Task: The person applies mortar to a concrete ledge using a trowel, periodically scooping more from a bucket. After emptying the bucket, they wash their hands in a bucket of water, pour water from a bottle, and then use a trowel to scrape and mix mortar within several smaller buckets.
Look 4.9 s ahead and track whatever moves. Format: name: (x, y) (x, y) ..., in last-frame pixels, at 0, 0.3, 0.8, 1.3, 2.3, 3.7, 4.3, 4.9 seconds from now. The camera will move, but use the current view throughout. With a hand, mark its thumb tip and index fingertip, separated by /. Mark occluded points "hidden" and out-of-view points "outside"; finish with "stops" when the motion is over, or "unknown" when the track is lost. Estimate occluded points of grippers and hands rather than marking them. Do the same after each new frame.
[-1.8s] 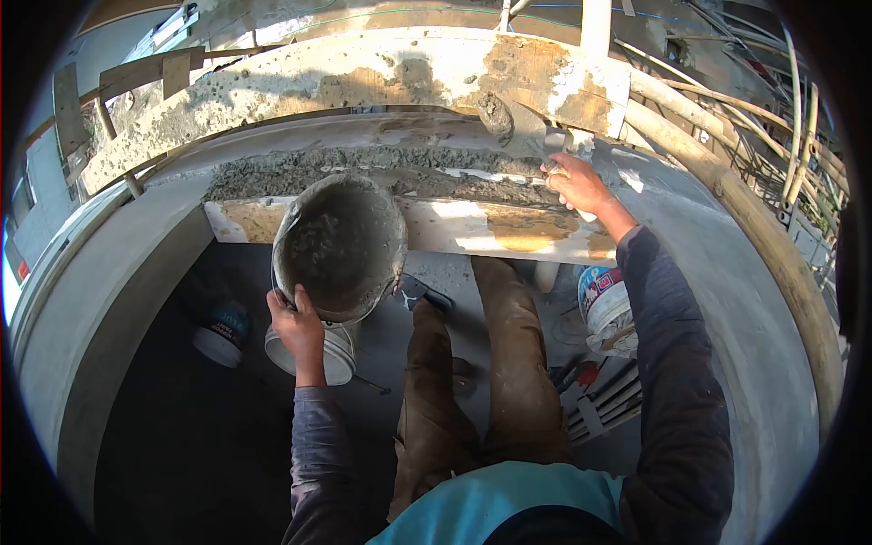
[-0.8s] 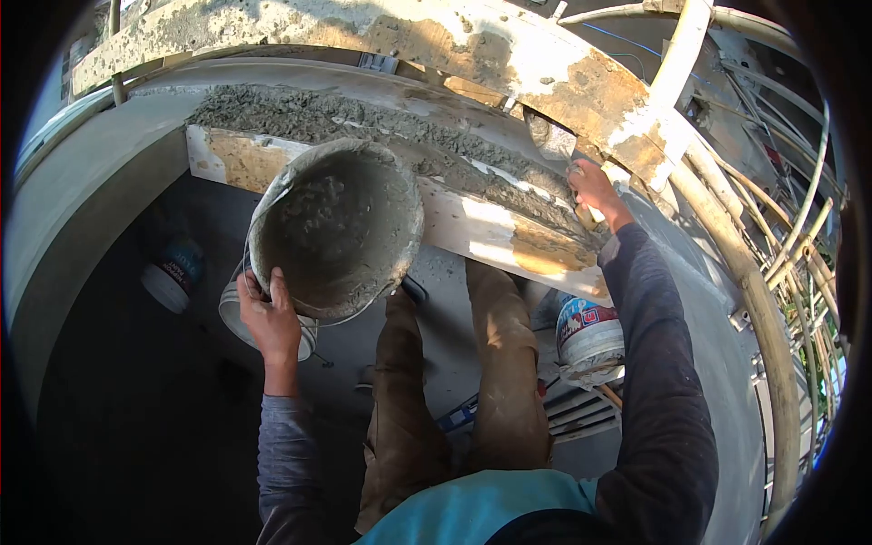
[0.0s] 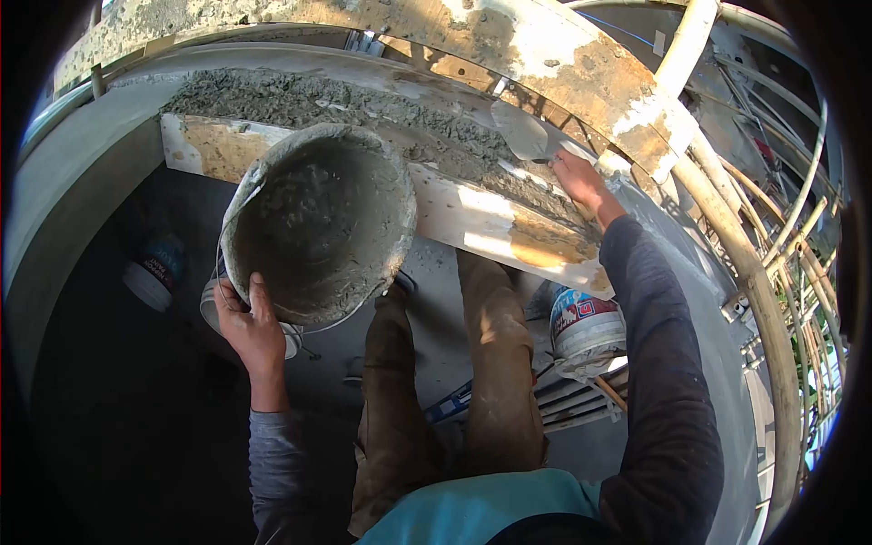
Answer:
wooden-handled trowel: (537, 150) (510, 167) (561, 204) (443, 89) (457, 117) (484, 108) (547, 148) (531, 114)
right hand: (552, 164)/(554, 158) (521, 156)/(539, 177) (573, 195)/(589, 220) (466, 109)/(476, 99) (473, 126)/(480, 116) (524, 128)/(526, 122) (571, 153)/(569, 150) (565, 140)/(565, 136)

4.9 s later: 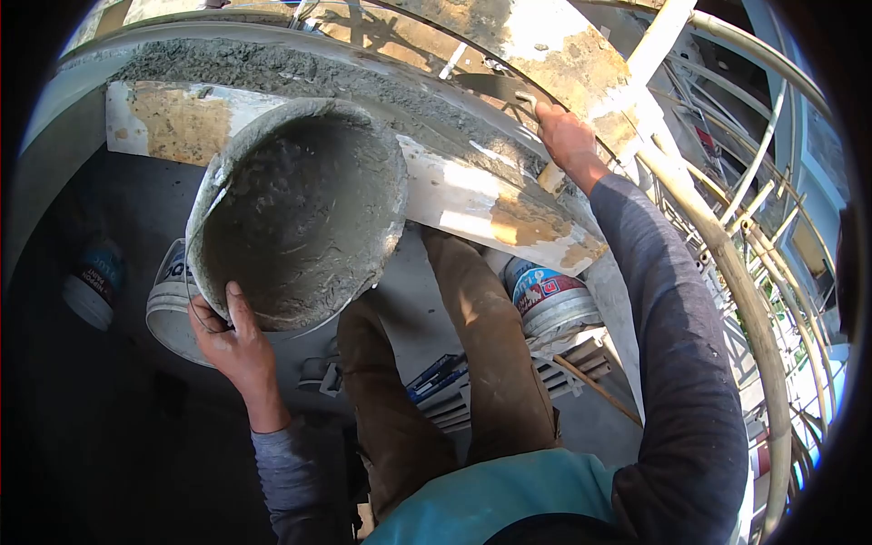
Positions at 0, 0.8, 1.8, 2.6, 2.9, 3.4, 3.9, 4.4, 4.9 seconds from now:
wooden-handled trowel: (514, 94) (502, 118) (562, 150) (569, 160) (554, 135) (551, 141) (542, 125) (563, 155) (604, 180)
right hand: (547, 121)/(546, 117) (532, 125)/(529, 123) (581, 162)/(580, 156) (586, 181)/(588, 176) (578, 157)/(580, 150) (569, 153)/(568, 148) (568, 148)/(567, 147) (580, 170)/(581, 170) (613, 206)/(618, 201)

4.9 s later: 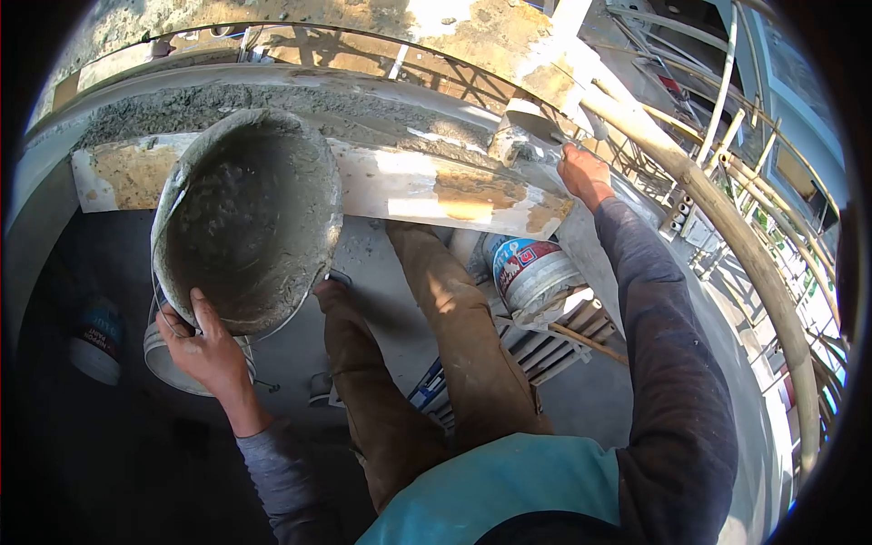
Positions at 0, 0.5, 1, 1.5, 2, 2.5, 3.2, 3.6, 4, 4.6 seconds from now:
small mortar-coated bucket: (248, 223) (256, 220) (272, 212) (249, 237) (216, 280) (148, 466) outside outside hidden hidden
wooden-handled trowel: (549, 135) (546, 128) (581, 162) (557, 177) (503, 244) (562, 386) outside outside outside hidden
left hand: (192, 287)/(188, 295) (195, 281)/(185, 286) (209, 273)/(195, 283) (203, 301)/(194, 306) (199, 346)/(195, 350) (166, 507)/(174, 486) outside outside unknown
right hand: (564, 158)/(569, 153) (559, 154)/(562, 145) (592, 179)/(591, 174) (558, 204)/(564, 191) (507, 297)/(518, 265) (547, 442)/(566, 392) outside outside outside unknown

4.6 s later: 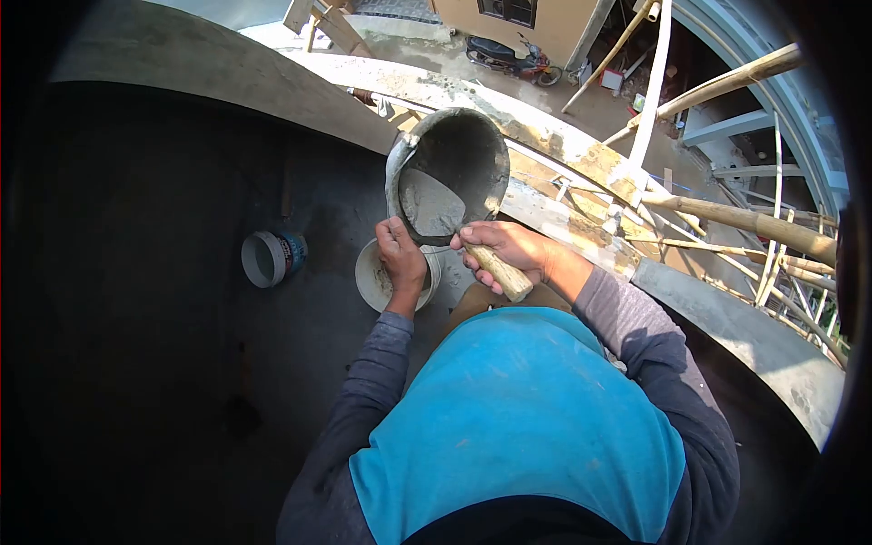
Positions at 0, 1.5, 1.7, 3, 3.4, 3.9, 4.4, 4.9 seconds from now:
small mortar-coated bucket: (448, 174) (485, 232) (484, 236) (424, 292) (374, 379) (342, 401) (340, 407) (347, 419)
wooden-handled trowel: (455, 229) (573, 187) (569, 208) (478, 247) (412, 272) (379, 323) (367, 276) (406, 228)
left hand: (392, 215)/(398, 224) (465, 237)/(465, 246) (462, 244)/(464, 254) (412, 349)/(403, 336) (387, 421)/(385, 416) (374, 432)/(372, 431) (374, 439)/(372, 441) (373, 443)/(371, 443)
right hand: (465, 228)/(458, 244) (579, 189)/(584, 180) (576, 209)/(580, 202) (492, 289)/(483, 272) (424, 337)/(426, 326) (381, 364)/(381, 358) (369, 331)/(370, 330) (403, 281)/(404, 274)

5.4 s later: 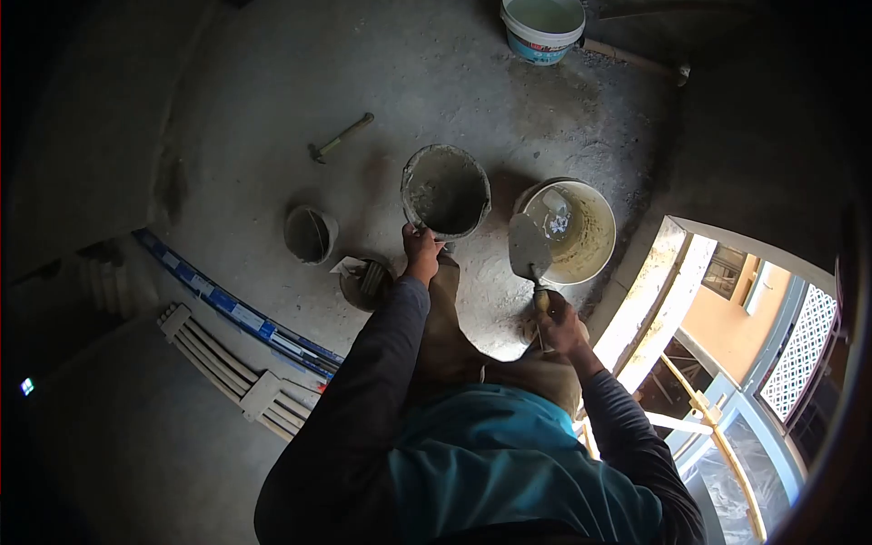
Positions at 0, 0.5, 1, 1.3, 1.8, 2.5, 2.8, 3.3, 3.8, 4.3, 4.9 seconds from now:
small mortar-coated bucket: (446, 192) (459, 167) (453, 170) stops
wooden-handled trowel: (534, 268) (458, 186) stops
clear cut plastic bottle: (555, 202) hidden hidden hidden hidden hidden hidden hidden hidden (555, 207) (488, 153)
left hand: (429, 228)/(416, 218) (444, 188)/(442, 182) (546, 219)/(542, 211) (529, 220)/(522, 221) (583, 190)/(599, 204) (547, 225)/(543, 218) (537, 232)/(535, 227) (545, 226)/(552, 217) (519, 198)/(514, 193) (476, 206)/(474, 206) (397, 236)/(397, 237)
right hand: (535, 309)/(541, 291) (503, 217)/(502, 211) (553, 222)/(549, 225) (561, 222)/(557, 226) (611, 184)/(607, 184) (563, 230)/(563, 231) (553, 223)/(548, 229) (554, 210)/(557, 202) (546, 226)/(551, 222) (568, 192)/(553, 197) (495, 141)/(518, 151)

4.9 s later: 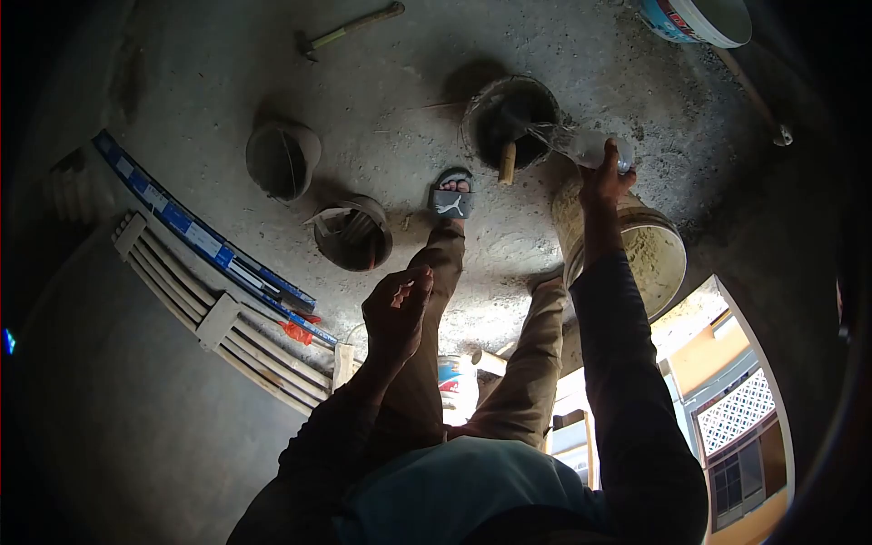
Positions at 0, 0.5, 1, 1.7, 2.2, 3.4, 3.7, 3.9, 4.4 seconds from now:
clear cut plastic bottle: (594, 149) (650, 249) (614, 342) hidden hidden hidden hidden hidden hidden
left hand: (429, 275)/(427, 268) (427, 348)/(424, 332) (392, 462)/(377, 444) (391, 503)/(388, 492) (318, 505)/(321, 491) unknown
right hand: (611, 138)/(626, 156) (681, 253)/(649, 234) (710, 353)/(703, 328) (545, 511)/(557, 490) (429, 534)/(443, 528) (577, 416)/(587, 402) (575, 415)/(585, 404) (577, 419)/(587, 407) (574, 407)/(584, 393)

